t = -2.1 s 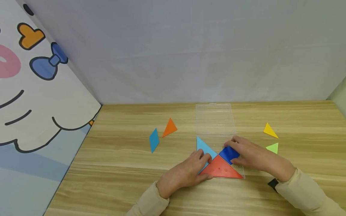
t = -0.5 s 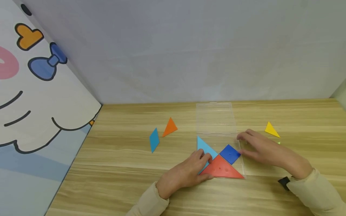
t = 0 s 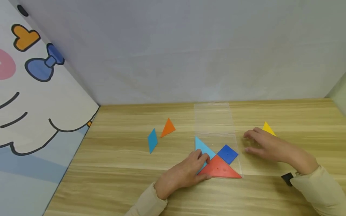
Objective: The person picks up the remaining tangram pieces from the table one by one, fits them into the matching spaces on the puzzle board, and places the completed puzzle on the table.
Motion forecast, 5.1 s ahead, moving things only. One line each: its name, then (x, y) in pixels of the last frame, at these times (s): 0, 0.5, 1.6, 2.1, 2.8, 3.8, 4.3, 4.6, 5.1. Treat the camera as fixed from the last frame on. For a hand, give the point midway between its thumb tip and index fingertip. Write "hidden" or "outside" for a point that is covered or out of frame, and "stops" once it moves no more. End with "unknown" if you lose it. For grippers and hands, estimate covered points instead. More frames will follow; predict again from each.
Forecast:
right hand: (237, 142) (243, 143) (257, 144) (262, 145) (261, 146) (258, 146) (260, 146) (261, 147) (257, 146)

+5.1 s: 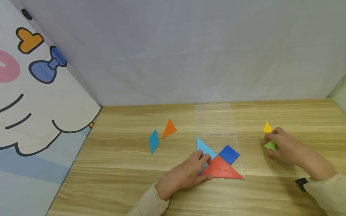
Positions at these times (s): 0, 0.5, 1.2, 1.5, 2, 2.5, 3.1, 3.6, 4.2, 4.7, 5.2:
light green triangle tangram piece: (271, 146) (265, 147) (256, 150) (253, 151) (247, 156) (242, 159) (239, 162) (238, 163) stops
right hand: (259, 147) (253, 147) (245, 149) (242, 151) (235, 155) (230, 158) (227, 159) (226, 160) (226, 161) (230, 160) (230, 161)

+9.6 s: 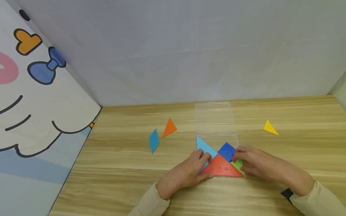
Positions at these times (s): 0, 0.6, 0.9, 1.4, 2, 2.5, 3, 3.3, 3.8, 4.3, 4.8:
right hand: (230, 164) (228, 158) (226, 154) (220, 152) (219, 152) (224, 146) (232, 137) (236, 132) (243, 126) (255, 124) (259, 125)

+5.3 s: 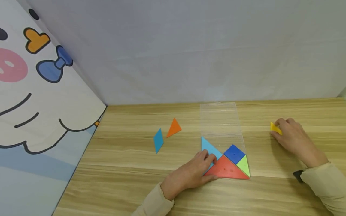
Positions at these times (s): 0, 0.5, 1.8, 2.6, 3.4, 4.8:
yellow triangle tangram piece: (276, 128) (276, 129) (275, 131) (273, 131) (272, 131) (252, 132)
right hand: (266, 128) (267, 129) (264, 131) (261, 130) (260, 130) (242, 131)

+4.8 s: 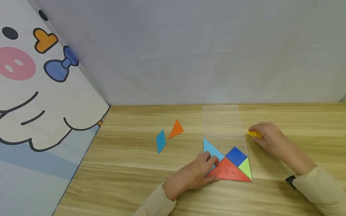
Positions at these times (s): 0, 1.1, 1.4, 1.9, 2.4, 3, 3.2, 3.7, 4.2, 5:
yellow triangle tangram piece: (255, 134) (237, 137) (233, 139) (228, 143) (225, 145) (223, 147) stops
right hand: (244, 133) (228, 137) (225, 139) (220, 143) (218, 145) (217, 146) (217, 145) (218, 145) (220, 147) (223, 147)

